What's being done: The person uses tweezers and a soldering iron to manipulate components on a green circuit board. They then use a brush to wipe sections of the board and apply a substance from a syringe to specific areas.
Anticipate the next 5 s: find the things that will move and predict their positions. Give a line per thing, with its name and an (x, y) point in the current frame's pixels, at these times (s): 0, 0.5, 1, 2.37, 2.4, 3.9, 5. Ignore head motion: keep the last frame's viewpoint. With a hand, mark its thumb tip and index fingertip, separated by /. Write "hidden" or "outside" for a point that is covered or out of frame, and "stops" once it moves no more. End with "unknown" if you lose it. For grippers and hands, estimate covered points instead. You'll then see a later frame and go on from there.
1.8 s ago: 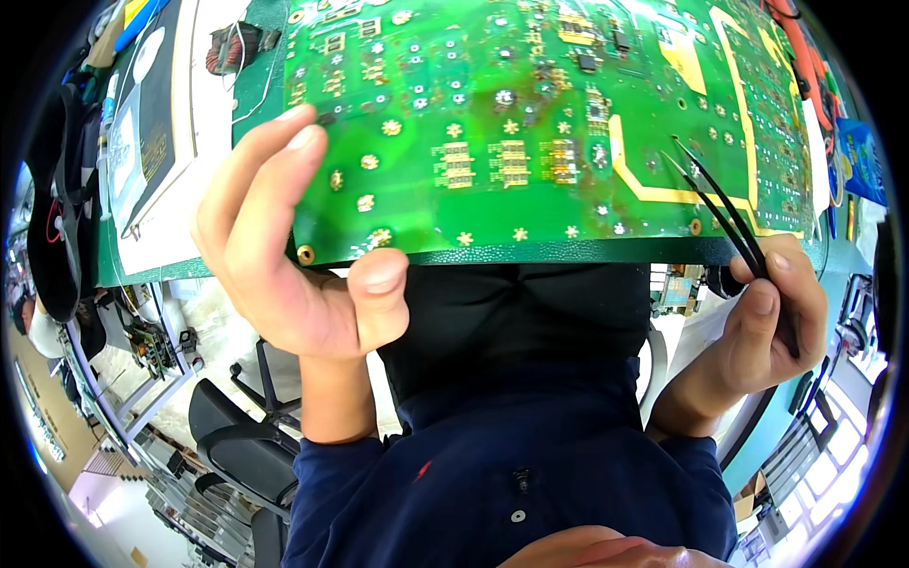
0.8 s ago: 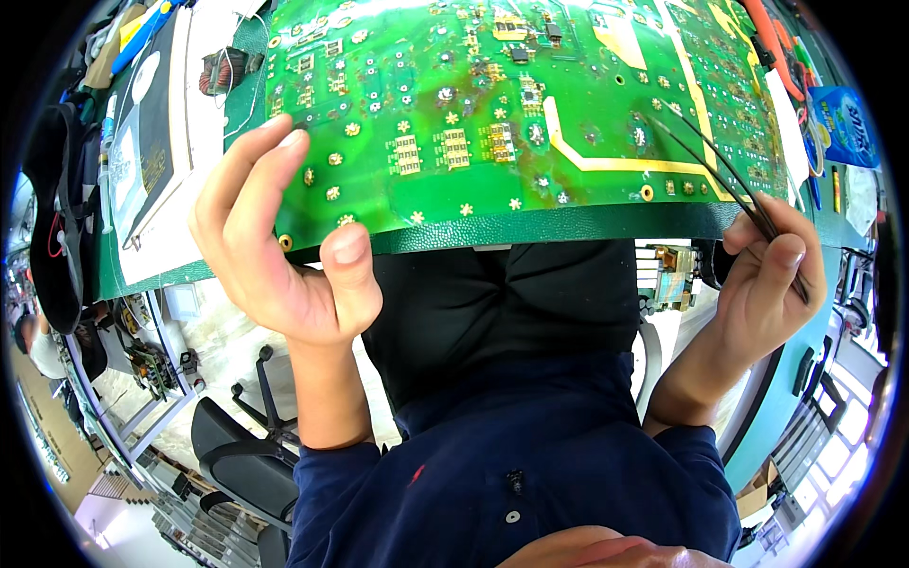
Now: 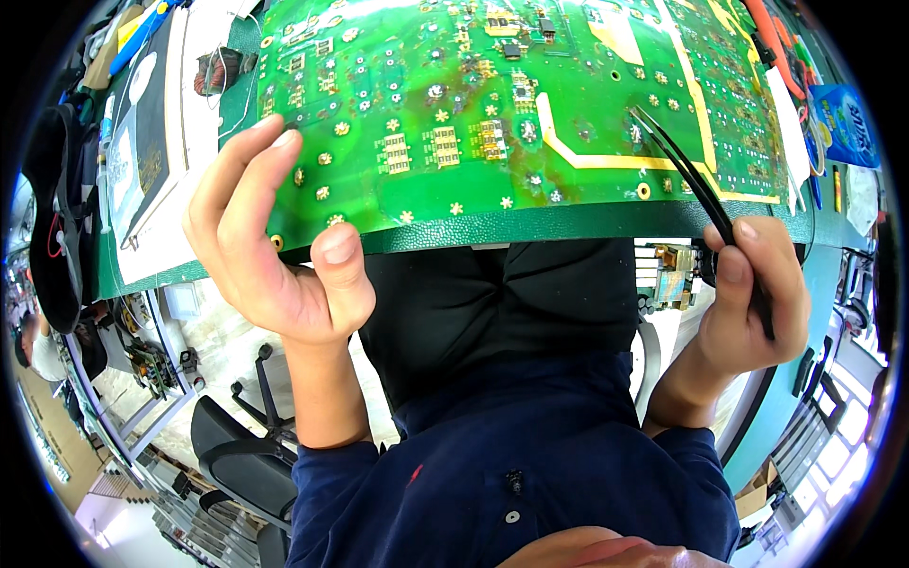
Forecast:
green circuit board: (497, 71) (497, 71) (496, 69) (554, 65) (553, 57) (442, 28) (512, 16)
black tweezers: (714, 210) (708, 217) (716, 221) (833, 190) (842, 173) (826, 183) hidden
left hand: (345, 222)/(273, 131) (345, 222)/(273, 131) (347, 220)/(277, 133) (336, 213)/(271, 133) (338, 212)/(273, 131) (389, 193)/(312, 129) (370, 181)/(303, 130)
right hand: (718, 236)/(743, 224) (701, 251)/(732, 235) (711, 262)/(741, 237) (841, 223)/(839, 192) (846, 216)/(844, 188) (830, 191)/(835, 164) outside

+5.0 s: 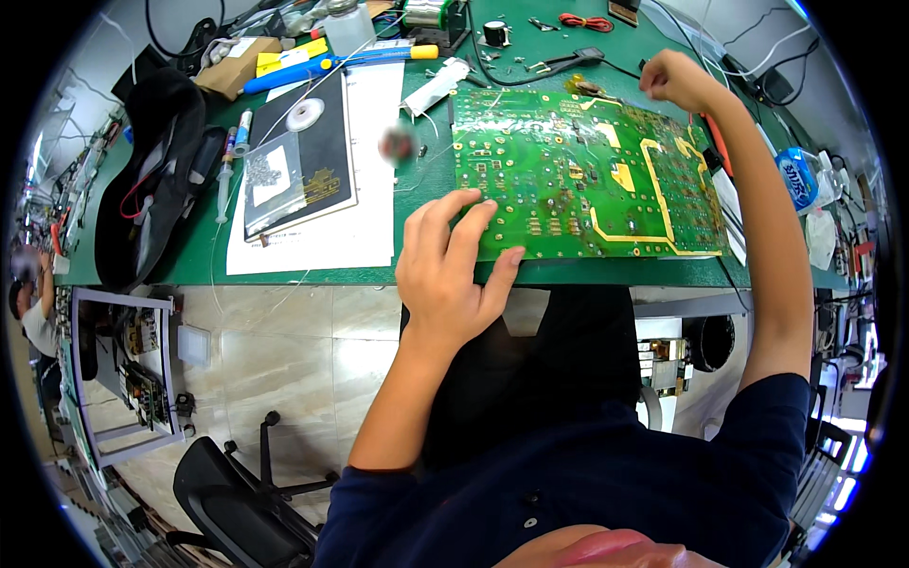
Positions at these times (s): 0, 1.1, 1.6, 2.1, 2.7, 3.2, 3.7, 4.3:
green circuit board: (589, 173) (555, 169) (535, 169) (531, 167) (537, 169) (548, 169) (583, 181) (585, 201)
blue-handled toothbrush: hidden outside outside outside outside outside (627, 37) (672, 220)
left hand: (512, 240)/(490, 204) (527, 246)/(500, 201) (530, 249)/(500, 205) (529, 251)/(501, 204) (528, 248)/(500, 205) (524, 249)/(500, 205) (522, 238)/(496, 198) (515, 239)/(487, 195)
right hand: (655, 93)/(649, 87) outside outside outside outside outside (622, 4)/outside (719, 255)/(713, 237)

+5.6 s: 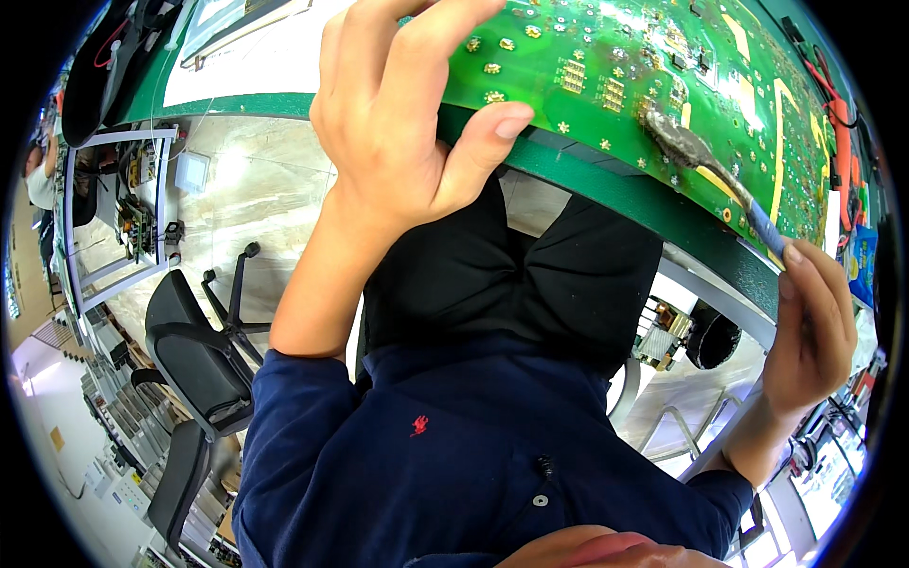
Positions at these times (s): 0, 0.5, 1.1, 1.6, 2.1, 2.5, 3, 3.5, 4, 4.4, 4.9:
blue-handled toothbrush: (750, 207) (754, 200) (752, 199) (749, 197) (757, 192) (756, 197) (763, 193) (759, 196) (763, 195) (756, 207) (756, 206)
left hand: (536, 106)/outside (529, 98)/outside (527, 85)/outside stops

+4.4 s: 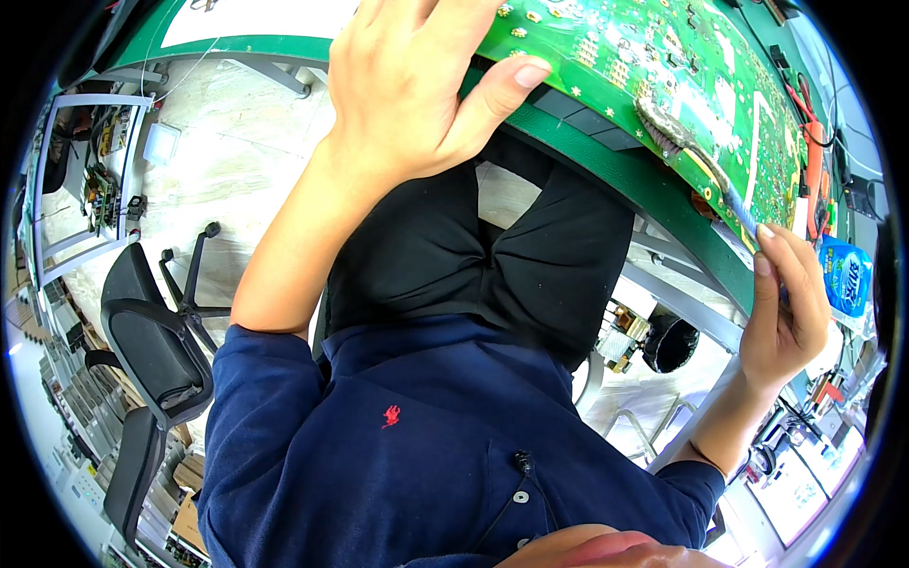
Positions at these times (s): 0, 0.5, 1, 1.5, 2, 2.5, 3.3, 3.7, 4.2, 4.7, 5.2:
green circuit board: (668, 61) (667, 60) (661, 59) (652, 50) (633, 46) (632, 44) (626, 41) (624, 41) (635, 41) (630, 43) (627, 41)
blue-handled toothbrush: (731, 196) (732, 194) (742, 181) (745, 178) (750, 188) (747, 186) (751, 183) (749, 188) stops
right hand: (766, 252)/(768, 227) (769, 247)/(769, 224) (776, 235)/(778, 218) (754, 213)/(758, 179) (760, 216)/(764, 181) (762, 217)/(763, 183) (762, 217)/(765, 184) (762, 218)/(765, 184) (766, 224)/(773, 193) stops

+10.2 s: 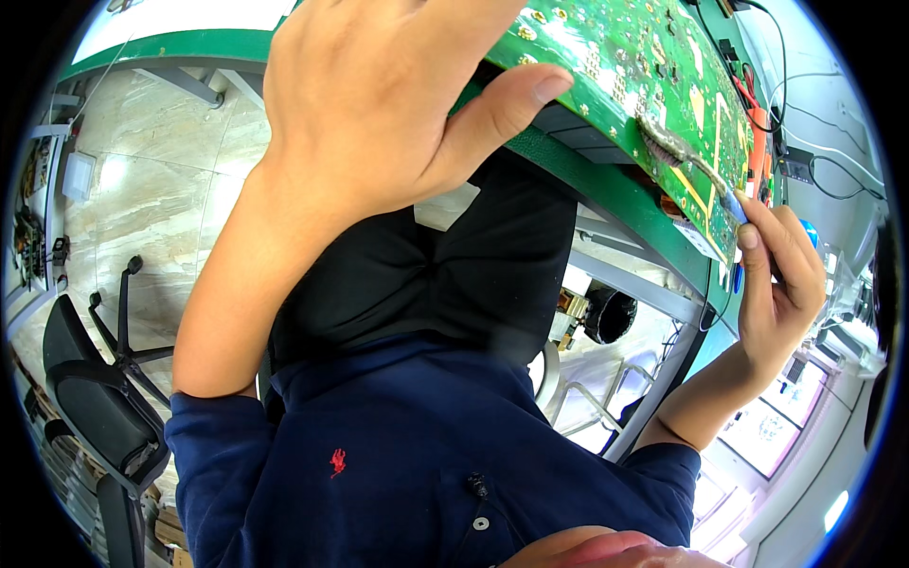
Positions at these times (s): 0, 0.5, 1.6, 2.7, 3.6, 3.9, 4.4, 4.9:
left hand: (579, 65)/outside (564, 54)/outside stops

